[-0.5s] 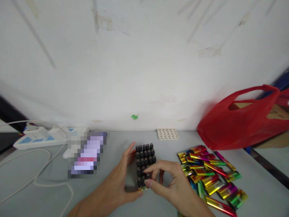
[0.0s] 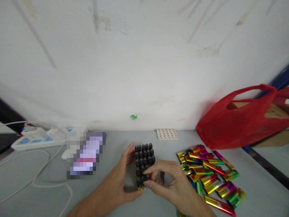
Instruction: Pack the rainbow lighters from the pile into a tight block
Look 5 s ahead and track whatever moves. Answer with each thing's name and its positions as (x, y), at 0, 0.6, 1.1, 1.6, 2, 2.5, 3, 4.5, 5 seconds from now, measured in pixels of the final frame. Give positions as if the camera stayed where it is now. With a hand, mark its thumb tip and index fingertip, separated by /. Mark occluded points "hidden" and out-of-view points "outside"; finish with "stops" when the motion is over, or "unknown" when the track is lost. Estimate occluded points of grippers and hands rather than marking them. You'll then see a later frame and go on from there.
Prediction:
white tray filled with lighters: (144, 165) (145, 167) (145, 167) (145, 167) (145, 167) (145, 167) (145, 167) (145, 167) (140, 157)
blue and gold lighter: (192, 161) (181, 154) (174, 151) (162, 157) (166, 154) (174, 158) (170, 157) (170, 162) (171, 161)
left hand: (140, 191)/(133, 146) (139, 192)/(133, 146) (139, 191)/(133, 145) (139, 192)/(133, 146) (139, 191)/(133, 146) (139, 191)/(133, 146) (138, 192)/(134, 146) (138, 190)/(134, 144) (130, 176)/(131, 140)
right hand: (144, 184)/(144, 177) (171, 152)/(173, 147) (165, 159)/(165, 157) (169, 163)/(159, 155) (162, 153)/(160, 150) (170, 150)/(176, 167) (170, 146)/(165, 159) (167, 153)/(173, 173) (173, 145)/(164, 154)

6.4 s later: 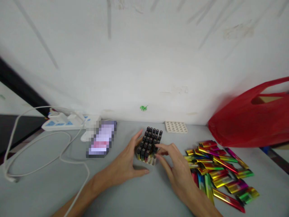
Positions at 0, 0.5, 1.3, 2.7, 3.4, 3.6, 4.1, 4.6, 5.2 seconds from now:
white tray filled with lighters: (149, 145) (149, 146) (149, 147) (151, 153) stops
red and gold lighter: (206, 143) (200, 142) (192, 139) (175, 148) (177, 152) (175, 152) (176, 153) (169, 149) (161, 156)
left hand: (149, 170)/(143, 130) (150, 168)/(144, 129) (149, 170)/(144, 128) (150, 172)/(145, 130) (151, 178)/(147, 131) (150, 181)/(147, 132) (149, 176)/(146, 132) stops
right hand: (159, 156)/(155, 146) (182, 141)/(186, 134) (191, 141)/(187, 139) (172, 140)/(172, 152) (174, 141)/(179, 162) (174, 141)/(178, 162) (173, 144)/(178, 161) (170, 144)/(164, 149) (164, 154)/(162, 153)

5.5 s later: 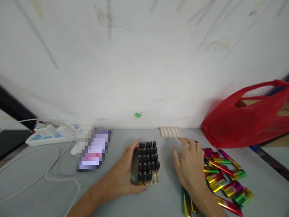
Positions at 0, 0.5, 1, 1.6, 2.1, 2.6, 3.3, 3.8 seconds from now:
magenta and gold lighter: (180, 145) (166, 150) (166, 157) (173, 155) (170, 159) (171, 159) (170, 162) (164, 161)
left hand: (144, 186)/(141, 140) (144, 187)/(141, 140) (144, 186)/(141, 140) (145, 188)/(142, 140) (144, 187)/(141, 140) (141, 188)/(140, 140) (144, 192)/(139, 140) (144, 194)/(139, 140)
right hand: (176, 147)/(177, 141) (173, 153)/(165, 149) (163, 150)/(164, 150) (171, 143)/(172, 163) (167, 150)/(171, 169) (169, 148)/(172, 170) (167, 152)/(171, 170) (163, 154)/(163, 165)

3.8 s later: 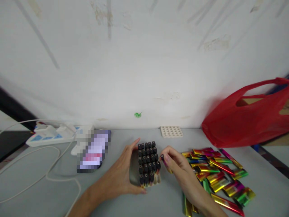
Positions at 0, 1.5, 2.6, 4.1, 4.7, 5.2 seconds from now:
magenta and gold lighter: (165, 162) (160, 175) (160, 175) (160, 175) (160, 175) hidden
blue and gold lighter: (187, 204) hidden (172, 150) (170, 153) (166, 174) (154, 176)

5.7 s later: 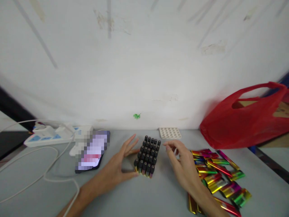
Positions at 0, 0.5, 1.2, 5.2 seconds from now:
white tray filled with lighters: (148, 156) (149, 149) (148, 138) (152, 129)
empty white plastic tray: (170, 133) (170, 133) (178, 129) (151, 186)
left hand: (140, 176)/(136, 137) (142, 169)/(132, 139) (140, 148)/(130, 128) unknown
right hand: (166, 147)/(162, 149) (174, 145)/(169, 137) (179, 134)/(178, 135) (148, 192)/(150, 199)

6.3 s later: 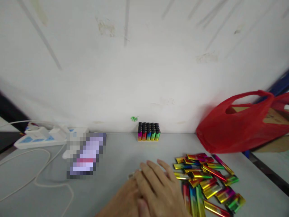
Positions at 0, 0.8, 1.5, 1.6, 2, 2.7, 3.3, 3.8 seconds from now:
empty white plastic tray: (134, 176) (145, 184) (145, 187) (144, 188) (146, 185) (148, 187) (149, 188) (147, 190)
gold and silver lighter: (182, 176) (175, 173) (161, 155) (160, 159) (160, 164) (169, 166) (166, 162) (163, 166)
left hand: (151, 197)/(160, 185) (142, 178)/(148, 160) (144, 173)/(149, 161) (145, 174)/(150, 161) (144, 176)/(151, 165) (143, 174)/(147, 164) (144, 177)/(149, 165) (143, 178)/(147, 161)
right hand: (140, 189)/(136, 172) (173, 179)/(173, 175) (162, 156)/(156, 150) (161, 162)/(155, 156) (162, 155)/(153, 170) (167, 156)/(171, 176) (168, 152)/(163, 170) (163, 155)/(160, 174)

